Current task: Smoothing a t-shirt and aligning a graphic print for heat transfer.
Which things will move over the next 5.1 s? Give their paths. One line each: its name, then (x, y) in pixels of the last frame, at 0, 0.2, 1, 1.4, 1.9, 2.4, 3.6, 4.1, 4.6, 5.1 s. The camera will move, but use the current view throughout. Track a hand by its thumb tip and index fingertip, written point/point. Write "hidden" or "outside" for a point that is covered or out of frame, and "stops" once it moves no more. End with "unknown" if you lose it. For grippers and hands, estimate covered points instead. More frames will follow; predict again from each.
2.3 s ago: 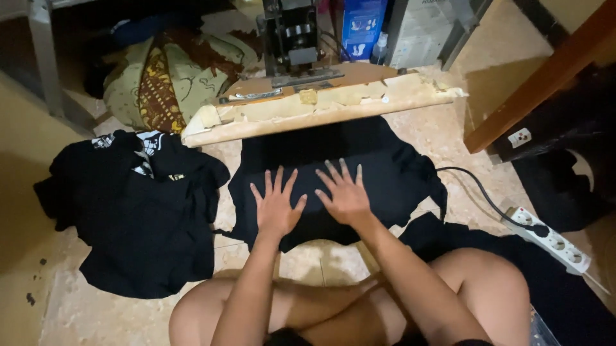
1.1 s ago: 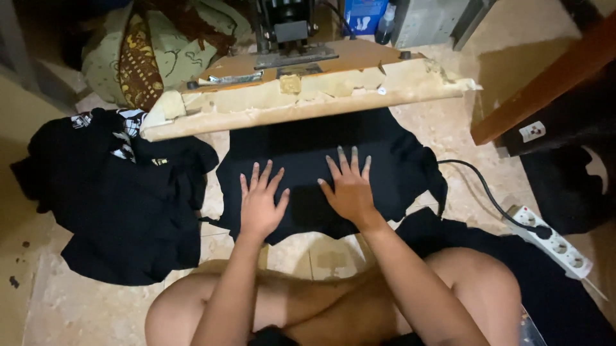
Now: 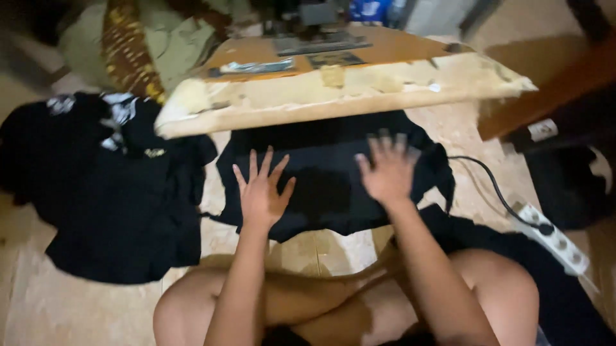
plain black cloth: (327, 175) (327, 175) (327, 175) (327, 175) (327, 175) (327, 175) (327, 175) (339, 179) (340, 182) (332, 188)
left hand: (292, 180)/(285, 155) (290, 179)/(282, 155) (310, 188)/(302, 162) (309, 189)/(302, 162) (311, 187)/(304, 162) (310, 188)/(303, 161) (270, 175)/(253, 154) (349, 184)/(348, 151) (366, 179)/(358, 149) (362, 183)/(351, 159)
right hand: (355, 159)/(367, 139) (322, 180)/(330, 159) (354, 150)/(366, 129) (312, 184)/(310, 161) (322, 170)/(329, 147) (344, 160)/(353, 139) (384, 144)/(398, 131) (382, 115)/(392, 102) (370, 135)/(374, 125) (374, 167)/(377, 162)

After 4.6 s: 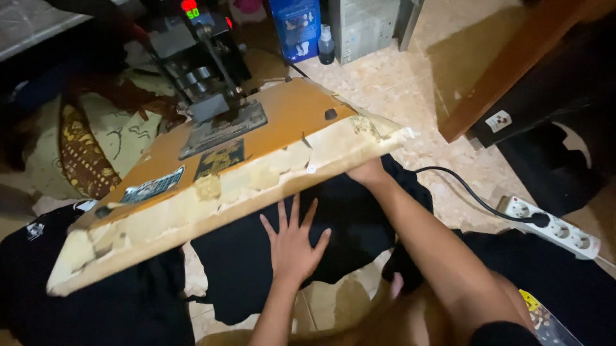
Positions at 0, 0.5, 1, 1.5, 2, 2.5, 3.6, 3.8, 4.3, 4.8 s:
plain black cloth: (318, 229) (304, 248) (308, 256) (305, 253) (305, 251) (328, 254) (462, 272) (464, 262) (534, 281) (395, 207)
left hand: (330, 230)/(317, 200) (329, 234)/(315, 210) (299, 241)/(292, 237) (280, 246)/(277, 242) (265, 246)/(262, 238) (276, 265)/(271, 289) (433, 195)/(459, 190) (422, 189)/(444, 183) (560, 248)/(581, 217) (433, 140)/(395, 132)
right hand: (332, 174)/(334, 163) (337, 213)/(340, 205) (331, 257)/(334, 245) (328, 289)/(332, 279) (338, 281)/(338, 241) (378, 233)/(384, 253) outside outside outside outside/(612, 297)

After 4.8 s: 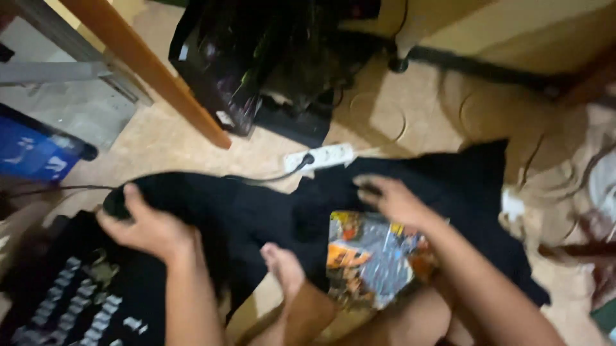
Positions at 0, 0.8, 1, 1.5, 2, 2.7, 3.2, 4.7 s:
left hand: (128, 190)/(100, 204) (336, 230)/(327, 207) (326, 228)/(320, 202) (340, 222)/(335, 210) (352, 238)/(343, 190) (339, 210)/(342, 187) (352, 219)/(346, 190) (361, 222)/(357, 189)
right hand: (360, 195)/(355, 182) (370, 204)/(369, 177) (368, 207)/(373, 169) (360, 220)/(362, 200) (379, 228)/(371, 196) (392, 207)/(381, 184) (379, 225)/(368, 205) (393, 217)/(381, 197)

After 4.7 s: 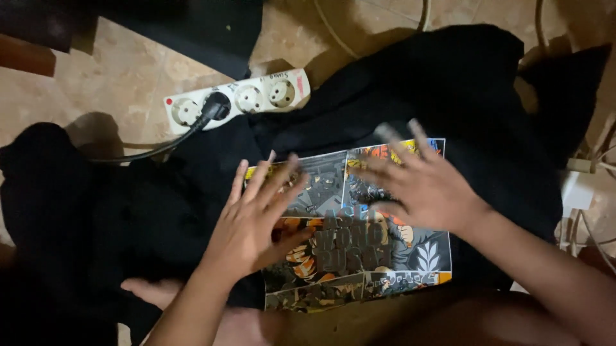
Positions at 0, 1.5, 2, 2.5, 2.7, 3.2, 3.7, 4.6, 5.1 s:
left hand: (313, 234)/(308, 173) (291, 204)/(297, 166) (303, 216)/(299, 168) (286, 206)/(298, 169) (277, 205)/(298, 170) (299, 214)/(306, 176) (304, 215)/(316, 184) (312, 242)/(312, 182) (338, 226)/(347, 186)
right hand: (369, 213)/(352, 171) (388, 170)/(379, 135) (388, 170)/(379, 135) (394, 166)/(378, 137) (394, 165)/(379, 137) (397, 163)/(381, 135) (370, 215)/(348, 188) (438, 180)/(434, 169) (408, 191)/(404, 186)

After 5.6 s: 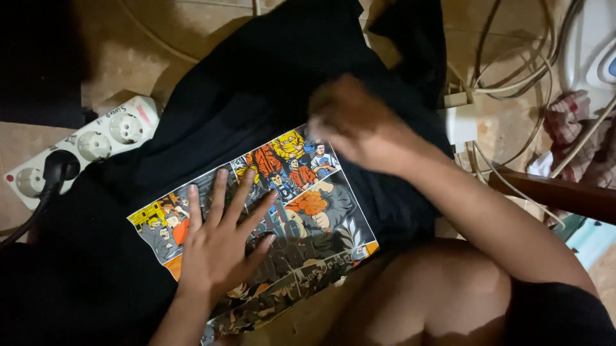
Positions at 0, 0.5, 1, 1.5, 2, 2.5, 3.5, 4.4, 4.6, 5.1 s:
left hand: (274, 236)/(275, 189) (273, 234)/(275, 190) (273, 233)/(274, 188) (266, 230)/(246, 203) (266, 222)/(252, 205) (258, 217)/(245, 178) (229, 220)/(231, 186) (220, 217)/(211, 180) (223, 219)/(210, 178) (198, 216)/(209, 184)
right hand: (318, 136)/(316, 138) (307, 184)/(292, 160) (306, 155)/(307, 152) (271, 230)/(271, 219) (276, 229)/(269, 217) (275, 190)/(269, 194) (327, 138)/(305, 115) (329, 138)/(308, 120) (297, 213)/(269, 190) (333, 120)/(331, 99)

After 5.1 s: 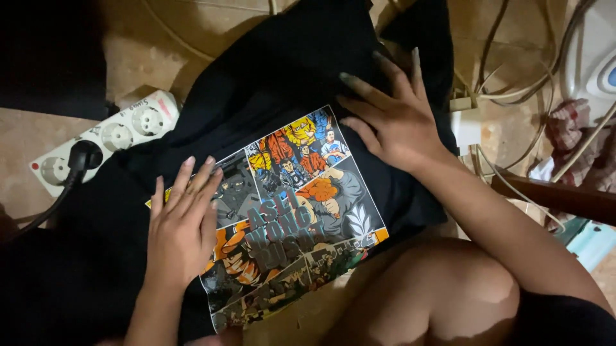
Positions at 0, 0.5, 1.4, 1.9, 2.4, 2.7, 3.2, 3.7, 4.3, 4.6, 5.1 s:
black t-shirt with comic print: (289, 159) (289, 159) (300, 165) (303, 170) (308, 170) (303, 171) (305, 169) (303, 168) (311, 166) (294, 176) (295, 172)
left hand: (210, 206)/(222, 175) (214, 201)/(219, 183) (215, 202)/(215, 182) (213, 201)/(225, 174) (214, 199)/(225, 173) (216, 198)/(221, 170) (243, 211)/(236, 184) (254, 211)/(253, 184) (254, 212)/(253, 183) (255, 208)/(252, 181) (254, 208)/(260, 176)
right hand: (343, 118)/(342, 98) (329, 129)/(347, 136) (359, 205)/(341, 188) (324, 168)/(305, 155) (340, 129)/(342, 126) (330, 141)/(334, 127) (353, 80)/(358, 74) (357, 98)/(365, 88) (352, 127)/(347, 124) (328, 204)/(299, 187) (306, 193)/(302, 180)

